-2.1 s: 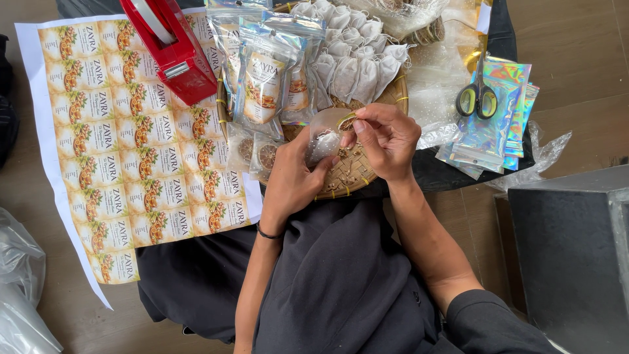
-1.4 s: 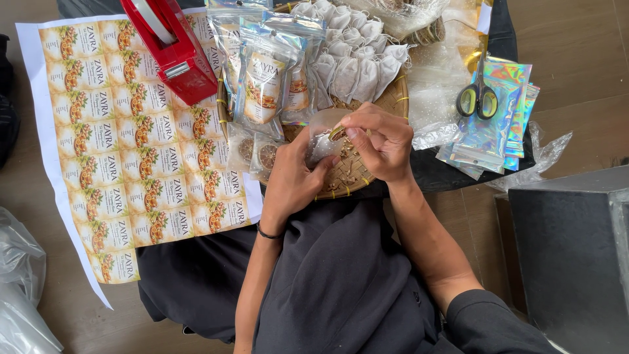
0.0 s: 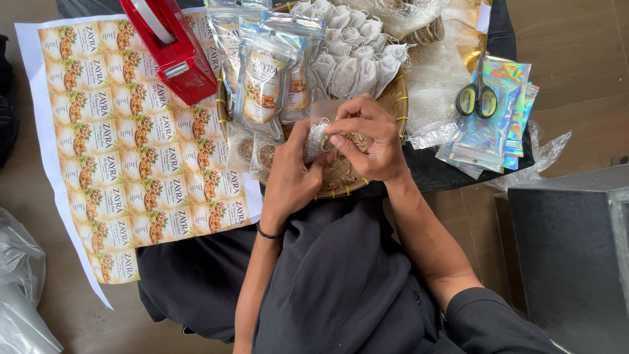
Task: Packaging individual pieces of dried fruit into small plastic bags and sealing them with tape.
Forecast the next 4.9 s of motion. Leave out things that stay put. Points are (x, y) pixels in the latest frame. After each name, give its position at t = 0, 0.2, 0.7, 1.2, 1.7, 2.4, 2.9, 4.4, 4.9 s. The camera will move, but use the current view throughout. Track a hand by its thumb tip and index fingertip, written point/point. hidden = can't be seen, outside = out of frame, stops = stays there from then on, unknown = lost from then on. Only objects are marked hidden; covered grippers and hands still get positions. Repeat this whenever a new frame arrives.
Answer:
small clear plastic bag with tea sachet: (320, 130) (321, 130) (321, 131) (321, 133) (324, 135) (328, 143) (330, 142) (328, 150) (330, 154)
dried citrus slice: (326, 142) (327, 143) hidden hidden hidden (330, 155) stops
left hand: (332, 154)/(325, 123) (332, 155)/(325, 121) (333, 147)/(330, 126) (326, 143)/(332, 128) (333, 141)/(339, 130) (323, 135)/(326, 154) (318, 135)/(331, 130) (319, 138)/(323, 138) (320, 136)/(324, 138)
right hand: (331, 134)/(328, 134) (330, 133)/(328, 132) (333, 133)/(331, 134) (333, 141)/(327, 130) (329, 136)/(326, 141) (337, 139)/(337, 130) (337, 143)/(339, 128) (342, 135)/(342, 137) (341, 126)/(332, 131)

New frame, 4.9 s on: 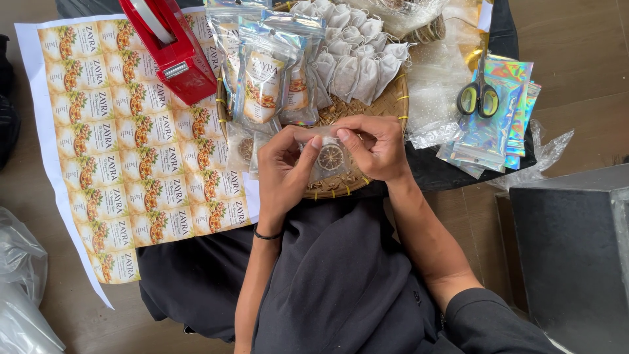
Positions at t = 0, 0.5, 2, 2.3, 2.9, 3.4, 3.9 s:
left hand: (319, 136)/(323, 138) (318, 135)/(326, 133) (308, 140)/(315, 143) (309, 139)/(316, 148) (310, 139)/(317, 154) (308, 138)/(315, 153) (296, 134)/(306, 132)
right hand: (340, 126)/(331, 132) (341, 122)/(332, 127) (345, 137)/(340, 145) (348, 139)/(342, 150) (347, 140)/(344, 147) (335, 143)/(335, 125) (337, 139)/(331, 137)

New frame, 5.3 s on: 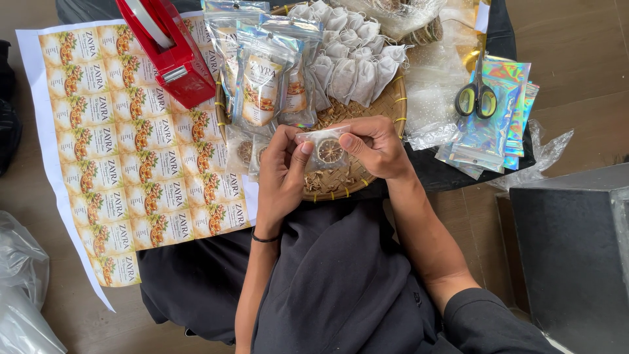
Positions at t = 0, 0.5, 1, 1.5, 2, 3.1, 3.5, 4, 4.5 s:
small clear plastic bag with tea sachet: (325, 148) (325, 148) (327, 148) (330, 147) (336, 138) stops
dried citrus slice: (329, 150) (330, 151) (333, 151) (336, 151) (342, 141) stops
left hand: (306, 139)/(306, 148) (308, 141)/(307, 148) (310, 142)/(310, 149) (310, 142)/(310, 149) (273, 144)/(277, 146) (156, 48)/(173, 70) (154, 43)/(175, 62) (151, 36)/(166, 57) (117, 16)/(146, 39)
right hand: (339, 132)/(328, 143) (349, 132)/(320, 134) (337, 140)/(326, 143) (335, 144)/(327, 141) (342, 132)/(334, 132) stops

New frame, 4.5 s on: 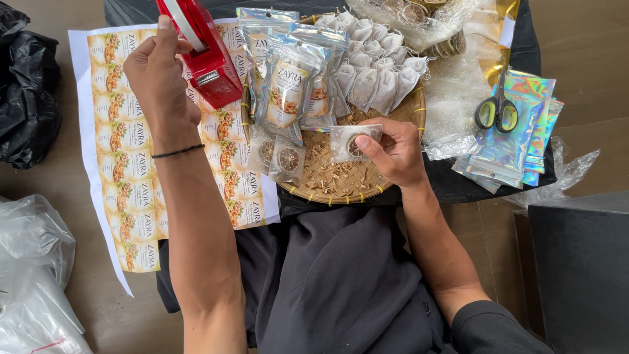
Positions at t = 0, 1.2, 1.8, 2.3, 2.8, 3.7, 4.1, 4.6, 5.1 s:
piece of clear tape: (171, 24) (200, 68) (208, 83) (212, 86) (212, 86) (211, 88) (212, 93) (316, 140) (341, 150)
left hand: (163, 22)/(184, 43) (203, 77)/(218, 103) (211, 87)/(222, 110) (217, 89)/(226, 113) (217, 88)/(225, 113) (216, 92)/(223, 109) (214, 96)/(221, 122) (320, 140)/(313, 159) (354, 160)/(336, 173)
right hand: (358, 140)/(354, 134) (356, 140)/(353, 139) (356, 139)/(353, 139) (356, 141)/(354, 140) (357, 140)/(353, 140) (359, 141)/(354, 141) (359, 139)/(354, 140) (360, 132)/(354, 127) (360, 134)/(364, 125)

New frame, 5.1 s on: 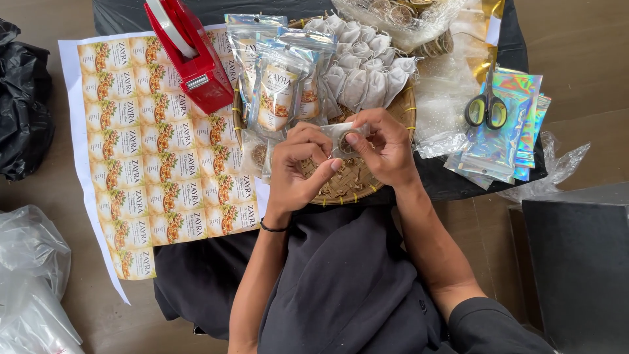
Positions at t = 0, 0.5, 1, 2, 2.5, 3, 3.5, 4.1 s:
left hand: (344, 160)/(327, 174) (347, 159)/(332, 172) (348, 160)/(335, 174) (341, 147)/(334, 155) (335, 146)/(333, 152) (335, 149)/(331, 156) (333, 144)/(330, 152) (333, 142)/(329, 148)
right hand: (350, 135)/(354, 126) (346, 139)/(345, 142) (345, 140)/(343, 143) (354, 124)/(355, 135) (351, 126)/(352, 134) (348, 131)/(349, 142) (361, 124)/(361, 134) (356, 127)/(360, 131)

